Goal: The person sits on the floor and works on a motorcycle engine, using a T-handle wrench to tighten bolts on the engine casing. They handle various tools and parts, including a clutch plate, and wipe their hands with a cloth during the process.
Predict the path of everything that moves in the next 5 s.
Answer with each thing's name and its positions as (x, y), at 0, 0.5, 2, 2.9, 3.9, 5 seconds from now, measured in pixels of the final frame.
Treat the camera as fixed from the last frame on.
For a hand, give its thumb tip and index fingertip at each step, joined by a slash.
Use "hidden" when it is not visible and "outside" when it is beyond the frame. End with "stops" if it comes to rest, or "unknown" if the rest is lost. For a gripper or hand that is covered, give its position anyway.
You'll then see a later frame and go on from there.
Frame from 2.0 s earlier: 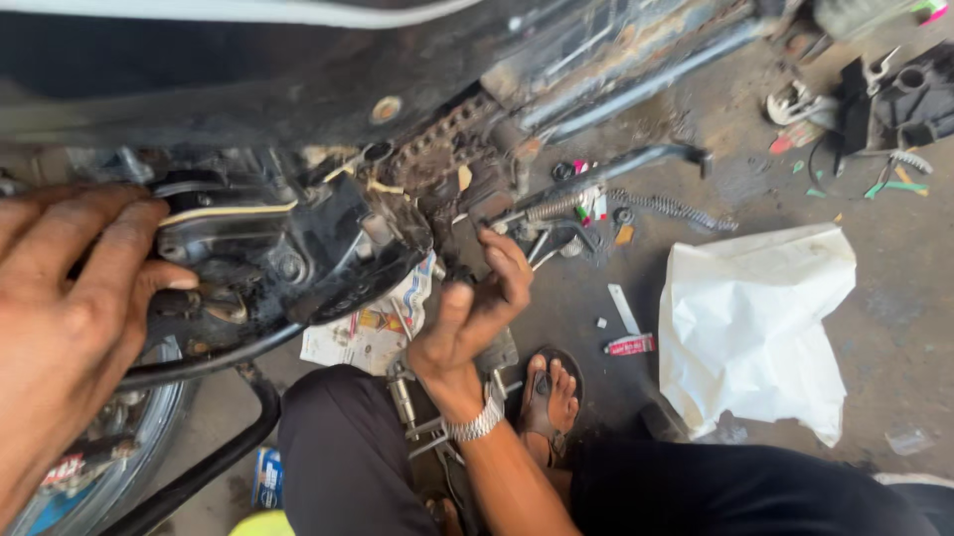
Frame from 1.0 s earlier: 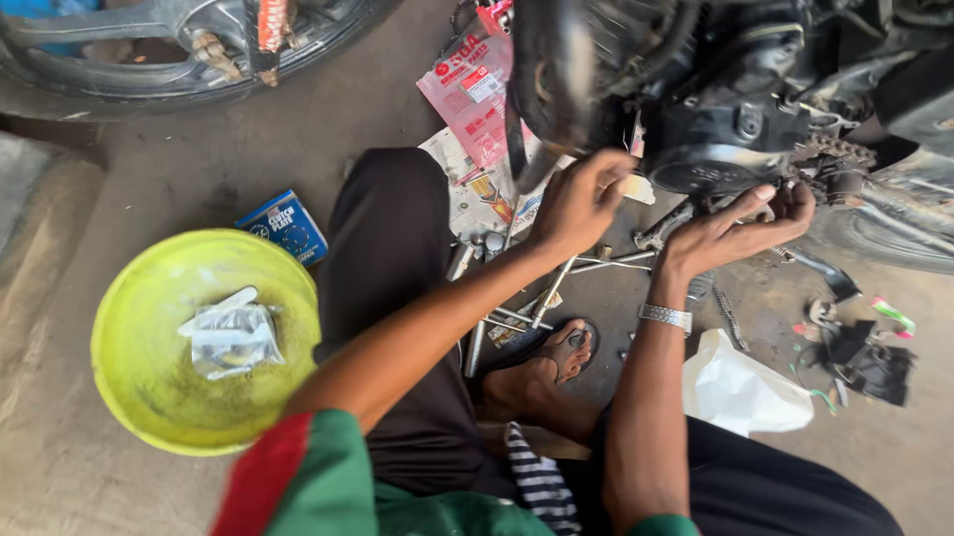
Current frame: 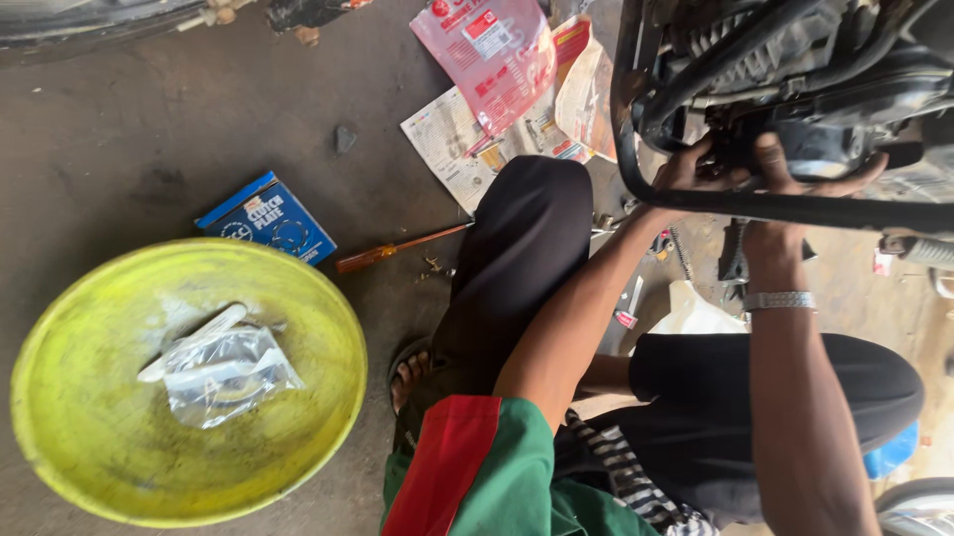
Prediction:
black engine side cover: (797, 146) (802, 141) (745, 148) (698, 148) (681, 138) hidden
left hand: (782, 162)/(755, 110) (773, 157)/(761, 118) (708, 164)/(700, 156) (693, 160)/(670, 152) (677, 163)/(644, 151) (538, 210)/(536, 181)
right hand: (769, 136)/(893, 124) (759, 124)/(890, 123) (889, 218)/(892, 217) (807, 220)/(812, 223) (792, 207)/(794, 211) (590, 267)/(591, 253)

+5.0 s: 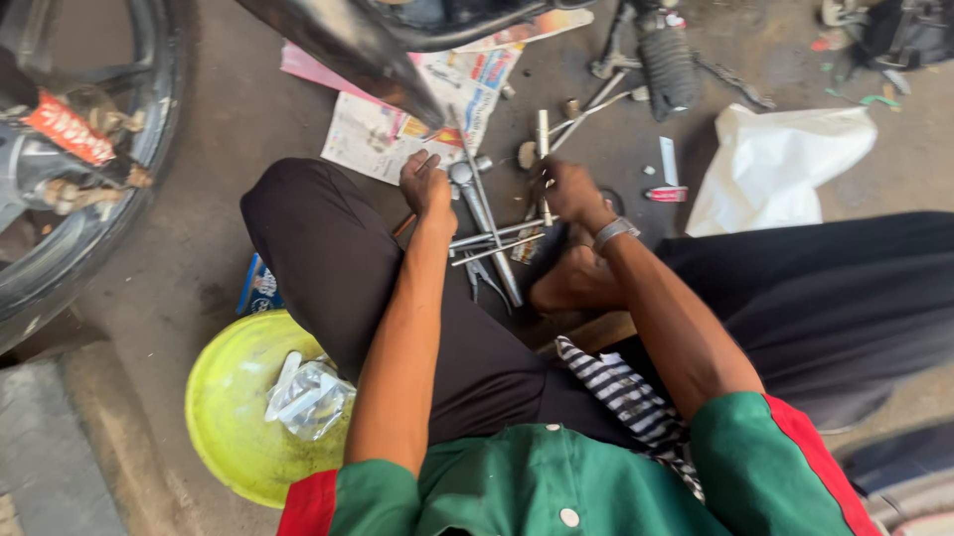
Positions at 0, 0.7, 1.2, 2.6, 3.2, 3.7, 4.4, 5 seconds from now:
thick T-handle socket wrench: (544, 161) (544, 161) (544, 161) (570, 131) (559, 135) stops
bunch of long metal bolts: hidden hidden (399, 132) (428, 136) hidden hidden hidden hidden
pink plastic parts packet: (320, 70) (320, 70) (320, 70) (320, 70) (320, 70) (395, 95) hidden hidden
left hand: (436, 155)/(424, 127) (410, 135)/(400, 122) (409, 136)/(394, 102) (429, 128)/(428, 132) (420, 87)/(413, 72) (383, 86)/(373, 72) (387, 70)/(385, 53) (418, 65)/(412, 55)
right hand: (520, 180)/(521, 163) (549, 195)/(552, 190) (559, 184)/(560, 183) (569, 163)/(582, 146) (485, 224)/(502, 221) (485, 225)/(501, 217) (486, 226)/(501, 222) (485, 221)/(500, 214)

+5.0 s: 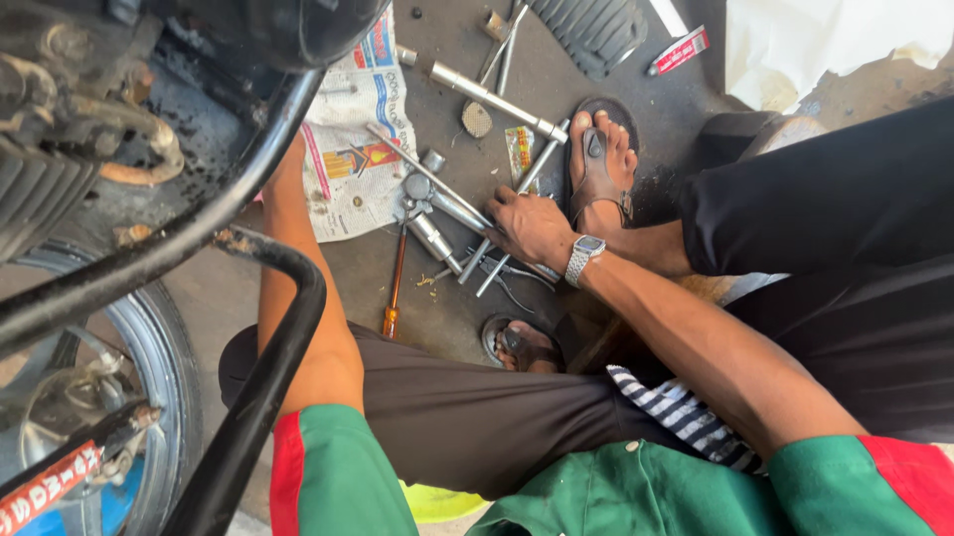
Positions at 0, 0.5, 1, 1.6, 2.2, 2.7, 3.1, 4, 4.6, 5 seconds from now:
bunch of long metal bolts: hidden hidden hidden (390, 123) (485, 145) (519, 176) (517, 176) (457, 145) (447, 156) (450, 155)
left hand: (295, 92)/(282, 82) (323, 50)/(308, 32) (339, 86)/(325, 68) (399, 105)/(395, 93) (497, 139)/(475, 77) (489, 123)/(503, 108) (479, 138)/(491, 117) (413, 131)/(423, 121) (403, 143)/(413, 130) (405, 141)/(417, 130)
right hand: (470, 231)/(484, 208) (478, 231)/(490, 206) (475, 228)/(489, 206) (435, 137)/(447, 101) (499, 149)/(466, 134) (498, 153)/(486, 132) (516, 170)/(503, 155) (386, 30)/(399, 20) (368, 41)/(376, 38) (349, 52)/(351, 47)

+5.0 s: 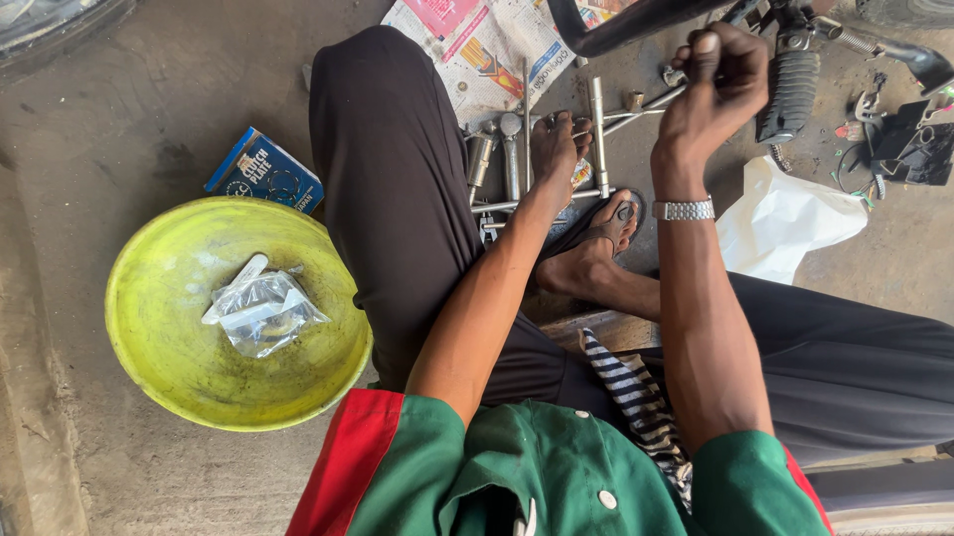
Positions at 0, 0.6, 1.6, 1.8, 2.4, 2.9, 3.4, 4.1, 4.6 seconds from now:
bunch of long metal bolts: (575, 134) (577, 134) (545, 159) (544, 175) (524, 180) (559, 153) (573, 146) (604, 135) (630, 121)
left hand: (569, 97)/(575, 101) (563, 97)/(579, 100) (559, 134)/(560, 123) (566, 163)/(561, 154) (533, 152)/(530, 142) (577, 129)/(575, 119) (595, 143)/(588, 122) (608, 120)/(616, 112) (615, 108)/(634, 98)
right hand: (715, 11)/(717, 11) (728, 15)/outside (580, 118)/(582, 110) (579, 114)/(583, 108) (567, 86)/(579, 76) (679, 140)/(677, 114) outside outside (687, 113)/(681, 88)

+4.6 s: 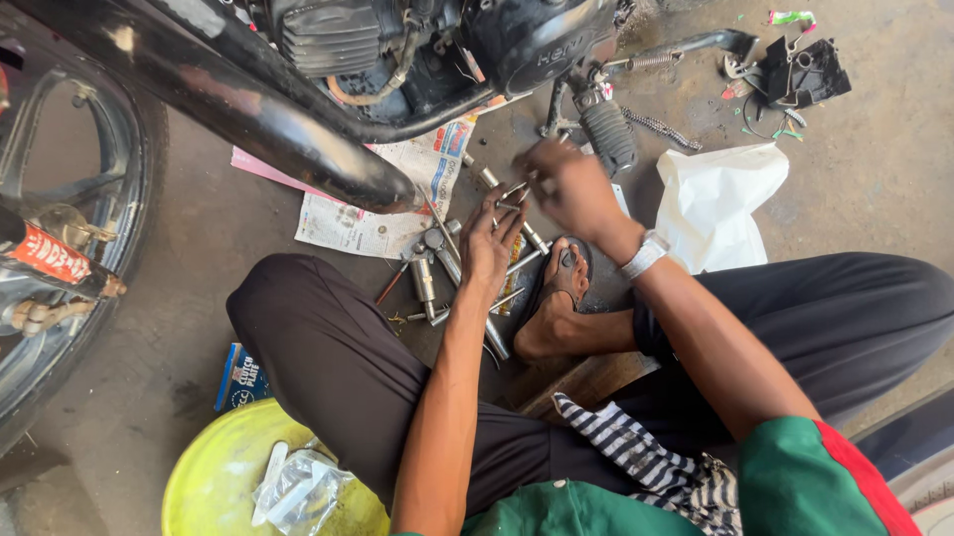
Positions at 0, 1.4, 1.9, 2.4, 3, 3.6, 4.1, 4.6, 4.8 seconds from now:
long thin T-handle wrench: (449, 243) (449, 243) (449, 243) (449, 243) (449, 243) (449, 243) (450, 248) (454, 249) (503, 239)
bunch of long metal bolts: (508, 199) (482, 235) (492, 233) (490, 224) (484, 198) hidden hidden hidden hidden
left hand: (489, 198)/(504, 180) (481, 212)/(485, 196) (495, 212)/(498, 199) (492, 198)/(487, 193) (491, 195)/(483, 180) (495, 197)/(487, 189) (451, 232)/(433, 217) (477, 264)/(454, 248) (521, 250)/(516, 238)
right hand: (534, 184)/(517, 170) outside/(601, 12) unknown

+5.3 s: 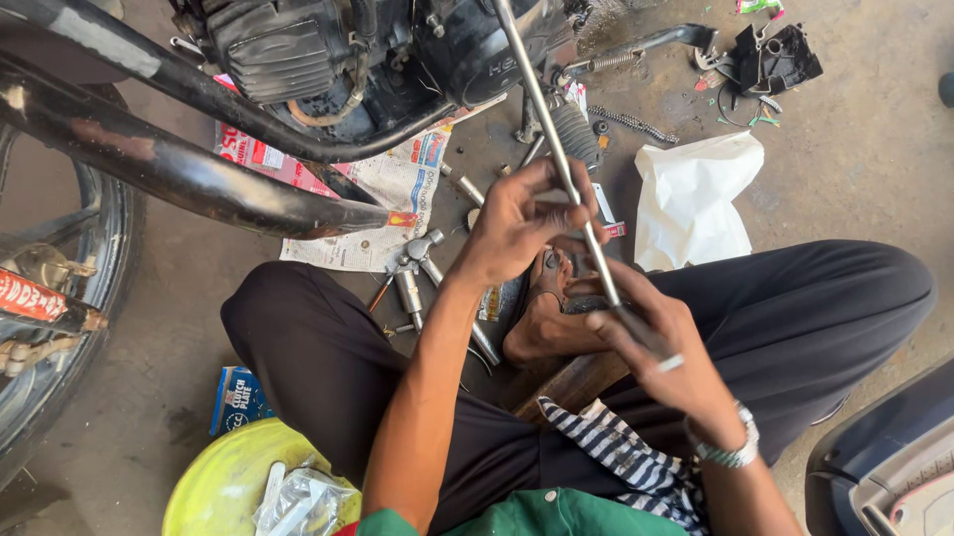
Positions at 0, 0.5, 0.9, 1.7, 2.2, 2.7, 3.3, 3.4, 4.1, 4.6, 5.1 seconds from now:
long thin T-handle wrench: (558, 156) (566, 145) (574, 144) (603, 139) (598, 127) (595, 121) (592, 124) (592, 124) (587, 147) (533, 210) (523, 206)
left hand: (584, 217)/(589, 188) (589, 172)/(593, 137) (599, 186)/(623, 163) (642, 175)/(665, 139) (630, 167)/(631, 76) (631, 170)/(640, 75) (634, 168)/(637, 126) (632, 169)/(632, 128) (628, 186)/(632, 138) (529, 188)/(500, 141) (532, 196)/(530, 176)
right hand: (605, 322)/(591, 259) (617, 276)/(612, 231) (642, 270)/(629, 259) (666, 415)/(635, 412) (713, 440)/(674, 447) (723, 452)/(676, 437) (713, 369)/(690, 365) (703, 314)/(709, 295) (704, 249)/(652, 258) (612, 300)/(596, 287) (593, 309)/(585, 309)

